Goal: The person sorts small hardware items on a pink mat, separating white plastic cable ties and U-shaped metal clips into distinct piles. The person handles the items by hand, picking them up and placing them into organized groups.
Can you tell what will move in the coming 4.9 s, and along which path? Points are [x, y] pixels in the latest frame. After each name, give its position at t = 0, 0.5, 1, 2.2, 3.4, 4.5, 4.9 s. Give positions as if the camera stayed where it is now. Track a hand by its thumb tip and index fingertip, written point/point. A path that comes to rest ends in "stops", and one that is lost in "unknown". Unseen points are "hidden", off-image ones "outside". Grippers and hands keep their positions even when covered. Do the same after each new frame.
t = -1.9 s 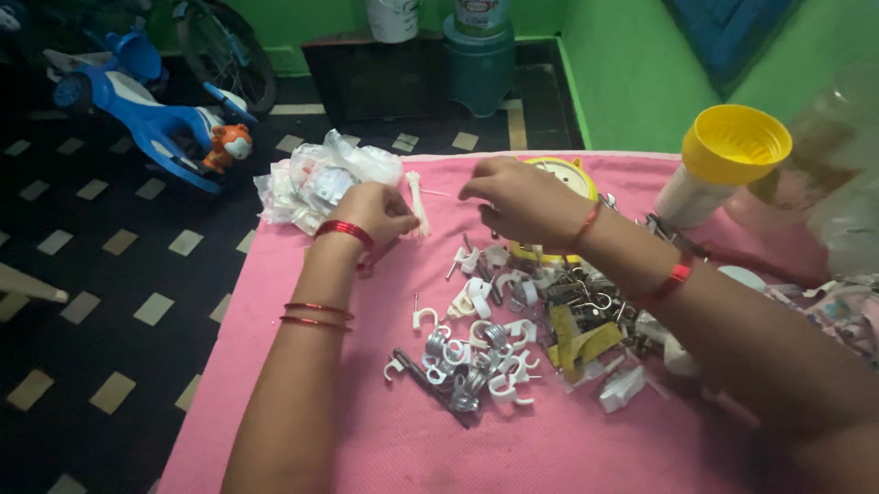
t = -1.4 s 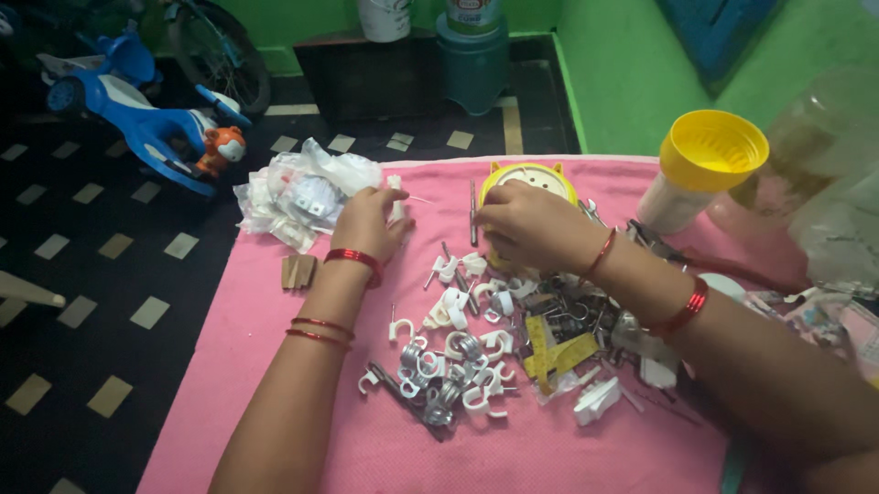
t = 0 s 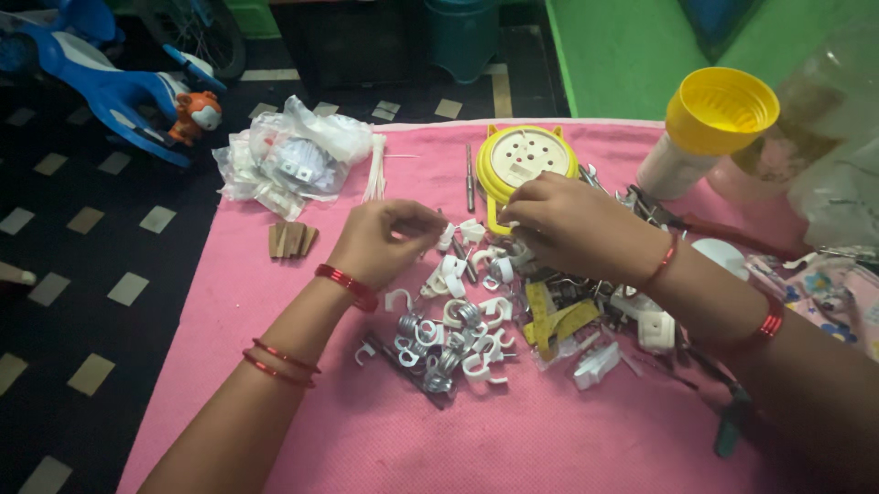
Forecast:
bundle of white cable ties: [376, 167] [376, 167] [376, 167] [376, 167] [376, 167] [380, 157] [377, 147]
left hand: [434, 236]/[443, 222] [433, 246]/[433, 233] [432, 227]/[424, 222] [431, 229]/[423, 225] [411, 248]/[409, 229] [401, 218]/[389, 181] [399, 203]/[380, 160]
right hand: [516, 239]/[503, 223] [534, 241]/[527, 230] [519, 216]/[506, 194] [479, 210]/[471, 204] [448, 292]/[443, 272] [469, 250]/[465, 236] [469, 250]/[465, 234]

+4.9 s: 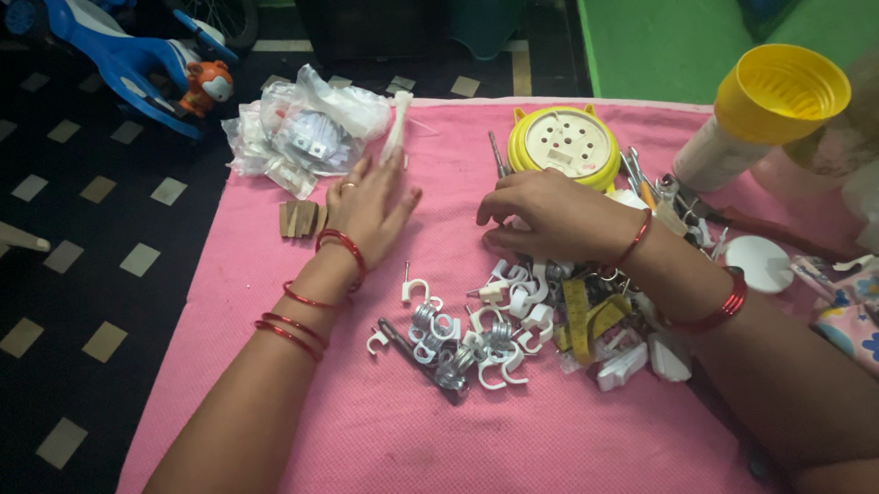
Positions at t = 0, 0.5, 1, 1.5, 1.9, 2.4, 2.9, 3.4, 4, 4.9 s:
bundle of white cable ties: [396, 129] [409, 136] stops
dark metal screwdriver shaft: [418, 361] [418, 361] [418, 361] [418, 361] [432, 349] [450, 335] hidden hidden hidden hidden
heap of white and metal clips: [475, 339] [475, 339] [475, 339] [475, 339] [478, 331] [519, 325] stops
white nail cable clip: [415, 288] [415, 288] [415, 288] [413, 288] [415, 260] [420, 262] stops
left hand: [418, 190]/[398, 143] [420, 190]/[405, 154] [411, 198]/[406, 183] [415, 304]/[429, 287] [416, 272]/[422, 238] [411, 334]/[417, 307] [451, 296]/[448, 257] [415, 336]/[409, 318] [626, 223]/[607, 195] [425, 275]/[434, 250]
right hand: [492, 244]/[488, 226] [492, 242]/[490, 226] [486, 230]/[479, 211] [467, 267]/[458, 250] [438, 399]/[395, 349] [490, 339]/[481, 298] [486, 288]/[492, 272] [610, 217]/[624, 203] [646, 202]/[662, 188] [522, 248]/[520, 237]

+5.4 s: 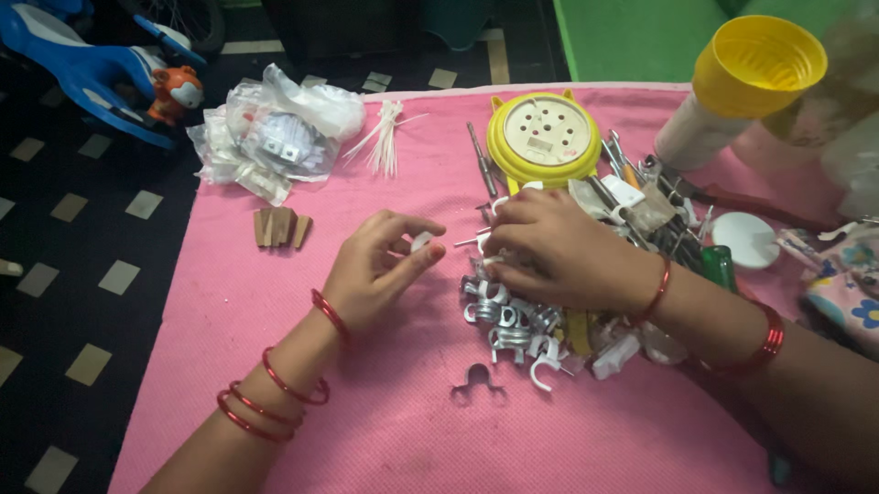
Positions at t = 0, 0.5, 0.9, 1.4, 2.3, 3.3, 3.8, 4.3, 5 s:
white nail cable clip: [420, 243] [425, 263] [407, 264] [386, 265] hidden [347, 298] hidden hidden hidden
white nail cable clip: [486, 243] [467, 245] [452, 254] [392, 295] [392, 295] [356, 301] hidden hidden hidden
white nail cable clip: hidden hidden hidden [470, 264] [470, 264] [470, 264] [472, 264] [459, 283] [441, 262]
left hand: [440, 250]/[441, 230] [449, 278]/[453, 229] [445, 270]/[455, 247] [378, 259]/[396, 255] [418, 257]/[414, 235] [357, 319]/[360, 291] [434, 275]/[432, 249] [456, 293]/[453, 259] [436, 280]/[422, 268]
right hand: [490, 279]/[490, 251] [483, 271]/[477, 252] [473, 284]/[458, 265] [502, 258]/[488, 241] [534, 245]/[521, 218] [520, 259]/[497, 240] [490, 281]/[471, 248] [477, 292]/[460, 270] [488, 284]/[465, 264]

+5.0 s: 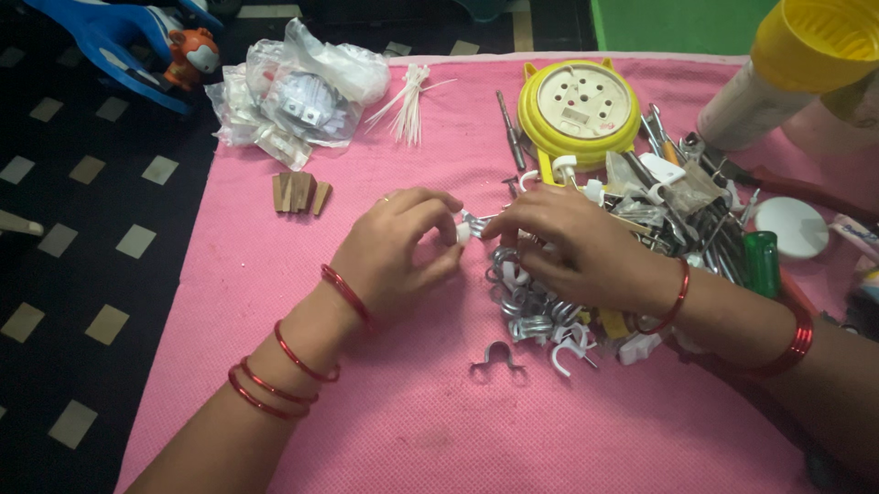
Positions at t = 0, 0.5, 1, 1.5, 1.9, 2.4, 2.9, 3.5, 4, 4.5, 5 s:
white nail cable clip: hidden hidden hidden hidden [358, 274] [366, 270] [373, 265] [369, 255] stops
white nail cable clip: hidden hidden hidden hidden [350, 285] [347, 285] [357, 270] [375, 266] stops
white nail cable clip: [463, 232] [453, 221] [447, 230] [413, 223] [309, 260] [319, 265] [329, 270] [342, 259] [349, 261] hidden hidden
white nail cable clip: hidden hidden hidden hidden hidden hidden hidden hidden [517, 216] [508, 234] [471, 230]
U-shaped metal saddle clamp: [475, 222] [470, 213] [467, 225] [452, 231] [452, 231] [452, 231] [452, 231] [452, 231] [452, 231] [452, 231] hidden
left hand: [457, 251]/[443, 237] [453, 243]/[442, 220] [429, 226]/[422, 200] [421, 237]/[416, 213] [319, 273]/[310, 234] [322, 282]/[315, 260] [328, 290]/[329, 246] [362, 290]/[355, 241] [369, 296]/[362, 242] [437, 261]/[431, 223] [472, 265]/[444, 200]
right hand: [512, 258]/[489, 236] [518, 259]/[487, 238] [509, 250]/[490, 228] [483, 224]/[475, 203] [447, 240]/[433, 218] [365, 298]/[354, 280] [381, 277]/[374, 258] [449, 195]/[441, 166] [511, 234]/[496, 217] [516, 261]/[476, 231] [481, 245]/[457, 201]

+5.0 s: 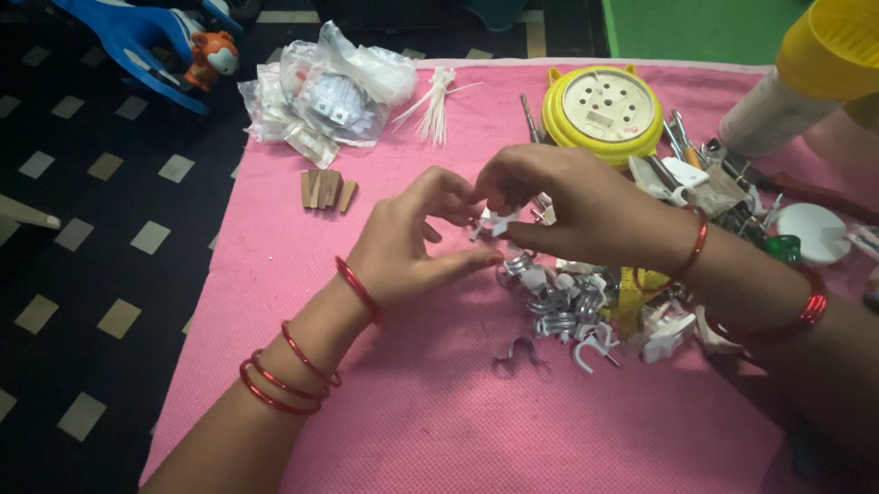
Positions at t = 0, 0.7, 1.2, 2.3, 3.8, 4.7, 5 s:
white nail cable clip: [496, 222] [458, 261] [438, 241] [415, 251] hidden [416, 255] [416, 255]
white nail cable clip: hidden [453, 239] [438, 218] [365, 243] hidden [359, 245] [359, 245]
white nail cable clip: hidden hidden hidden hidden [485, 215] [405, 226] [392, 231]
left hand: [496, 257]/[470, 193] [448, 266]/[444, 242] [437, 261]/[433, 219] [367, 227]/[367, 215] [486, 246]/[475, 206] [347, 228]/[351, 203] [345, 222]/[351, 201]
right hand: [504, 237]/[483, 194] [459, 250]/[456, 235] [437, 231]/[437, 212] [428, 233]/[408, 211] [498, 219]/[502, 206] [418, 226]/[381, 203] [409, 231]/[361, 190]

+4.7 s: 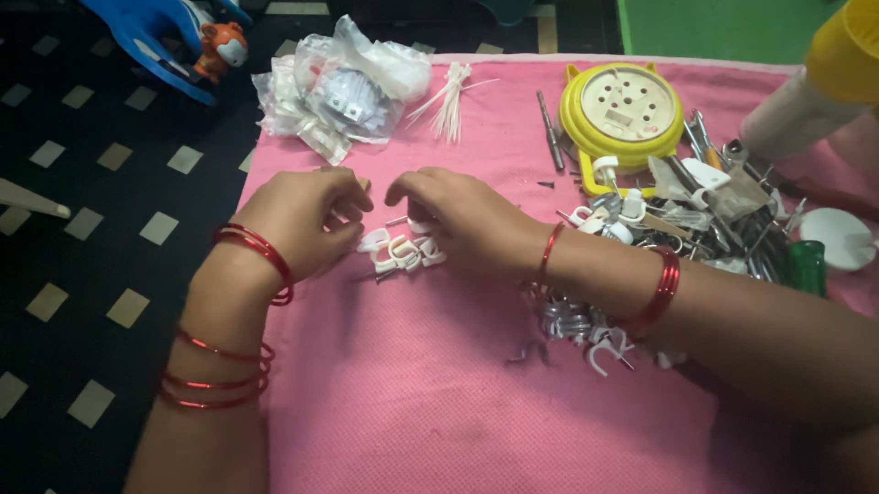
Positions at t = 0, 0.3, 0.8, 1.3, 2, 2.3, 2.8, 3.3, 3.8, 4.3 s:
white nail cable clip: [418, 224] [404, 229] hidden hidden hidden hidden hidden [395, 226] stops
white nail cable clip: hidden hidden hidden hidden hidden [512, 220] [474, 195] [328, 223] [356, 243] [355, 247]
left hand: [360, 225]/[364, 199] [357, 219]/[363, 197] [451, 231]/[451, 211] [468, 235]/[473, 217] [481, 239]/[481, 218] [478, 235]/[478, 215] [486, 213]/[471, 182] [335, 237]/[320, 210] [340, 249]/[345, 221] [363, 284]/[358, 222]
right hand: [431, 224]/[394, 201] [422, 230]/[375, 187] [543, 198]/[523, 178] [556, 228]/[561, 214] [520, 219]/[521, 215] [525, 226]/[538, 229] [489, 192]/[483, 183] [430, 218]/[418, 202] [399, 217]/[389, 212] [436, 275]/[411, 224]

